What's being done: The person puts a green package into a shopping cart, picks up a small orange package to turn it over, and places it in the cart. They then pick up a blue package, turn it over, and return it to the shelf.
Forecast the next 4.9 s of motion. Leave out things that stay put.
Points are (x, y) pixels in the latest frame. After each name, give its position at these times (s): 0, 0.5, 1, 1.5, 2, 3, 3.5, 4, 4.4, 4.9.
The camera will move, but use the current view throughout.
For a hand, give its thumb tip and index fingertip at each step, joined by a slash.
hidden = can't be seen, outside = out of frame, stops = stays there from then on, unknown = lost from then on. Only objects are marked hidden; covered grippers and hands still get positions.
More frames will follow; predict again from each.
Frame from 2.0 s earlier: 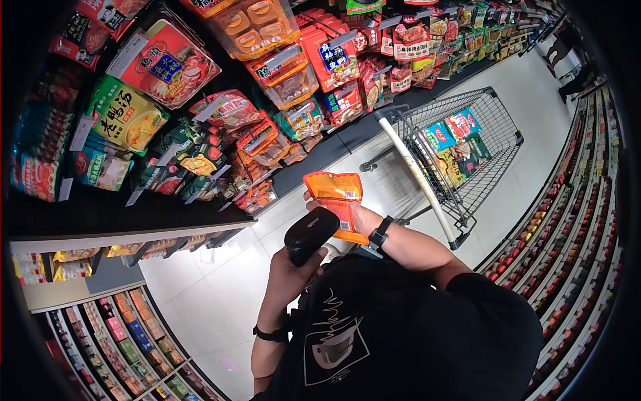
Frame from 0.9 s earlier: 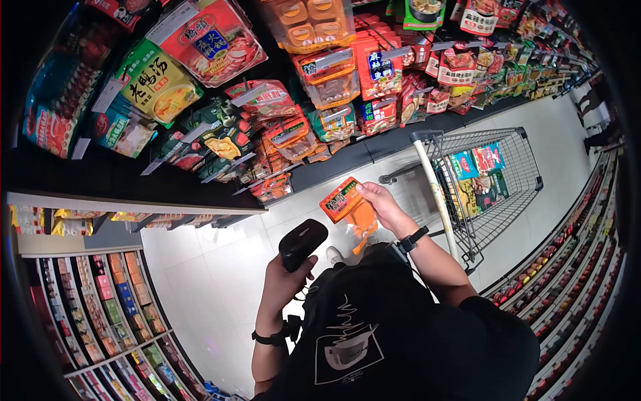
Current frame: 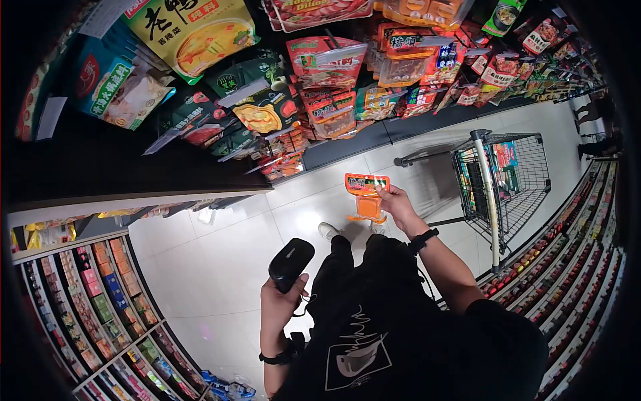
small orange package: (368, 196) (363, 170) (352, 154) (344, 145) (344, 140) stops
black barcode scanner: (290, 263) (306, 242) (313, 216) (303, 214) (307, 219) (310, 217) (309, 214) (307, 215) (307, 213) (309, 207)
left hand: (305, 277)/(300, 279) (316, 250)/(313, 253) (322, 223)/(319, 218) (312, 219)/(311, 218) (316, 223)/(317, 224) (320, 222)/(317, 219) (318, 219)/(316, 218) (317, 221)/(312, 216) (317, 219)/(312, 214) (317, 213)/(314, 210)
right hand: (379, 187)/(374, 189) (369, 167)/(368, 169) (358, 151)/(357, 152) (350, 136)/(348, 134) (351, 133)/(349, 130) (352, 129)/(355, 128) (343, 143)/(350, 137) (344, 136)/(353, 131) (350, 142)/(356, 139) (360, 191)/(364, 188)

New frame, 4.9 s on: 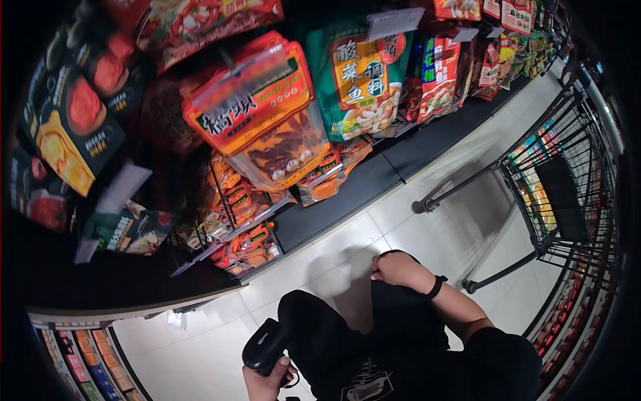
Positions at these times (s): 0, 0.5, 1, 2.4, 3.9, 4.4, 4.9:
black barcode scanner: (265, 346) outside hidden hidden hidden hidden hidden
metal shopping cart: (557, 185) (557, 185) (557, 185) (557, 185) (563, 176) (567, 174) (561, 173)
left hand: (284, 357)/(279, 348) outside unknown
right hand: (374, 276)/(379, 269) (406, 349)/(405, 338) (478, 374)/(481, 367) (525, 393)/(519, 394) unknown

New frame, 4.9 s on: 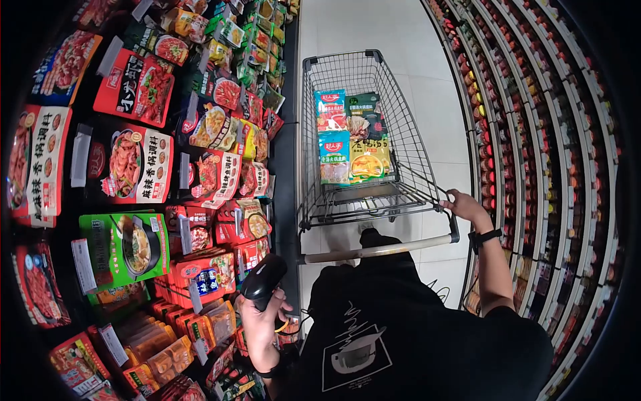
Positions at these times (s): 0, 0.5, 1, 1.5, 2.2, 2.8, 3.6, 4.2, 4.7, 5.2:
black barcode scanner: (263, 280) (260, 275) (240, 291) (234, 291) (237, 288) (223, 285) (232, 232) (234, 219) (234, 226) (239, 221)
metal shopping cart: (363, 148) (359, 143) (352, 147) (355, 148) (359, 148) (358, 140) (358, 132) (359, 129) (357, 140) (359, 138)
left hand: (279, 291)/(278, 283) (279, 284)/(277, 281) (254, 305)/(252, 296) (244, 305)/(245, 295) (246, 302)/(247, 296) (232, 301)/(234, 294) (246, 243)/(243, 238) (249, 230)/(244, 226) (248, 237)/(244, 234) (253, 232)/(249, 230)
right hand: (440, 202)/(451, 191) (396, 182)/(400, 173) (335, 233)/(337, 230) (333, 239)/(341, 241) (334, 237)/(341, 238) (334, 228)/(342, 231) (351, 218)/(353, 213) (357, 215)/(356, 210) (368, 215)/(370, 212) (387, 178)/(397, 182)

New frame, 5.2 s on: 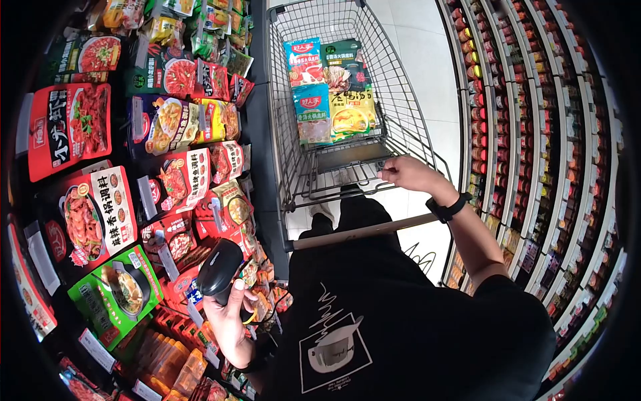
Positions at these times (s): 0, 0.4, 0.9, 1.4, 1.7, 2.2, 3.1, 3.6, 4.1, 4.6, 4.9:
black barcode scanner: (220, 269) (230, 257) (238, 244) (241, 261) (232, 273) (231, 282) (220, 251) (231, 259) (238, 278) (242, 296) (250, 319)
blue and white soup base package: (312, 114) (312, 114) (312, 114) (312, 114) (312, 114) (312, 114) (312, 114) (311, 113) (311, 114) (318, 108) (331, 97)
left hand: (238, 281)/(233, 273) (249, 272)/(241, 262) (256, 257)/(252, 249) (262, 271)/(254, 263) (253, 282)/(245, 274) (251, 287)/(243, 283) (240, 255)/(241, 263) (250, 263)/(250, 270) (257, 281)/(263, 291) (263, 300)/(261, 299) (269, 323)/(265, 315)
right hand: (380, 176)/(392, 178) (375, 170)/(384, 172) (375, 167)/(385, 172) (373, 170)/(379, 169) (357, 133)/(364, 135) (331, 123)/(338, 128) (320, 122)/(330, 124) (319, 117)/(327, 116) (309, 118)/(318, 113) (323, 105)/(323, 107) (339, 89)/(336, 94)

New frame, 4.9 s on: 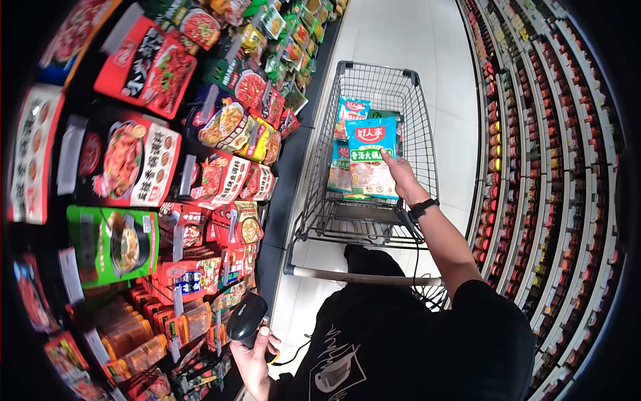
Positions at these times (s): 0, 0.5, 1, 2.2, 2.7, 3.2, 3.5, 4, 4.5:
black barcode scanner: (246, 319) (253, 381) outside outside outside outside outside outside outside
blue and white soup base package: (373, 157) (331, 244) (284, 357) (314, 379) (304, 354) (273, 346) (285, 316) (331, 282) (372, 259)
left hand: (265, 328)/(260, 321) (270, 387)/(264, 381) outside outside outside outside outside outside outside
right hand: (383, 152)/(378, 156) (352, 242)/(338, 235) (290, 363)/(285, 353) (304, 385)/(300, 389) (293, 366)/(285, 362) (284, 350)/(286, 337) (294, 318)/(294, 314) (334, 281)/(317, 280) (389, 253)/(377, 252)

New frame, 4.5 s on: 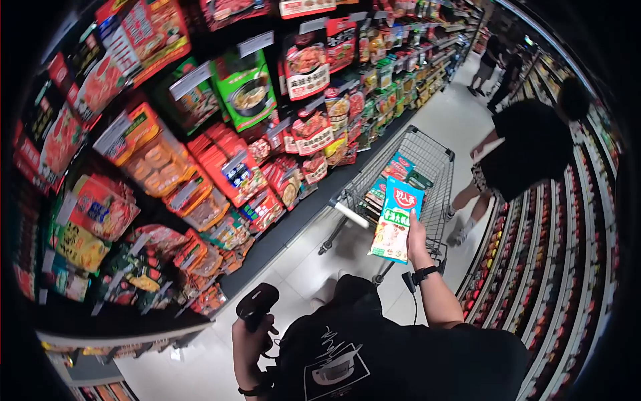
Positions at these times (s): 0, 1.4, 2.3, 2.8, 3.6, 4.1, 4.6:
black barcode scanner: (257, 304) (274, 302) (264, 331) (254, 341) (301, 335) (353, 345) (334, 387)
blue and white soup base package: (397, 221) (398, 242) (401, 239) (398, 241) (369, 252) (391, 290) (386, 271)
left hand: (270, 318)/(269, 312) (287, 315)/(284, 315) (277, 342)/(276, 340) (268, 352)/(267, 351) (317, 347)/(312, 345) (367, 358)/(359, 355) (351, 394)/(343, 391)
right hand: (414, 211)/(402, 217) (412, 229)/(413, 241) (414, 226)/(411, 235) (413, 227)/(405, 235) (389, 239)/(374, 242) (404, 282)/(403, 277) (388, 260)/(396, 258)

